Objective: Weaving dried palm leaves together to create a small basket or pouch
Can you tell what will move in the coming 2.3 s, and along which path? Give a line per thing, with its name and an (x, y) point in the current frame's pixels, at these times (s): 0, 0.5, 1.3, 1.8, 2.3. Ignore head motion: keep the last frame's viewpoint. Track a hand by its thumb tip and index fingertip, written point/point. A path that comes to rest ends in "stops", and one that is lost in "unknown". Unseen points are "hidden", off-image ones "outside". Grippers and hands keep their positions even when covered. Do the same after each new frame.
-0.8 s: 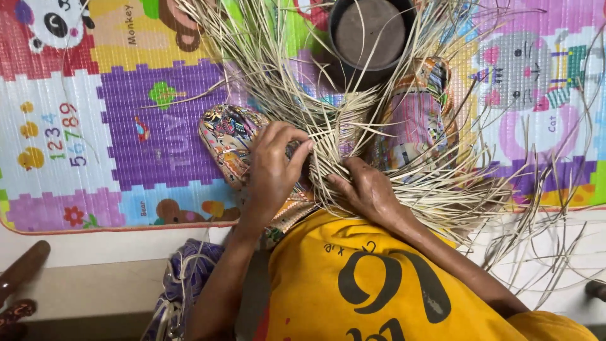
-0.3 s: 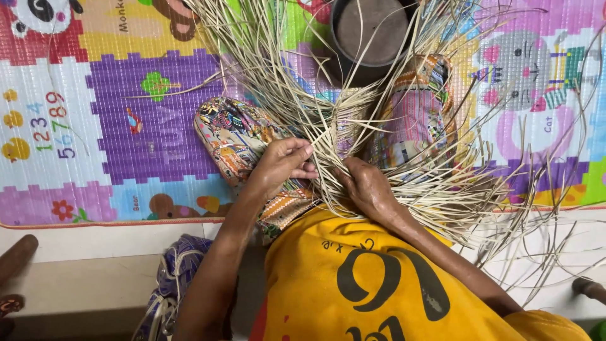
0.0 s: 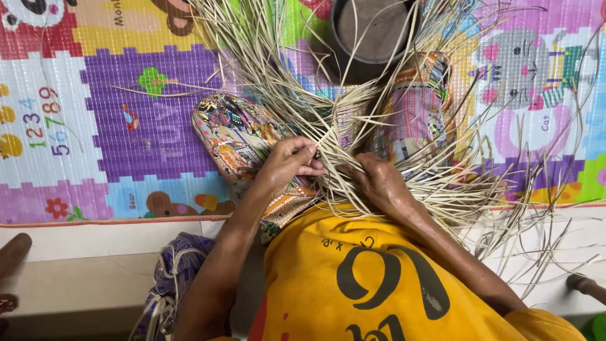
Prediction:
left hand: (312, 147)/(319, 149) (313, 151)/(317, 147) (322, 155)/(326, 156) (331, 153)/(336, 158) (338, 153)/(342, 158)
right hand: (349, 171)/(352, 171) (340, 181)/(345, 159) (338, 170)/(332, 167) (351, 167)/(352, 165) (348, 160)/(349, 160)

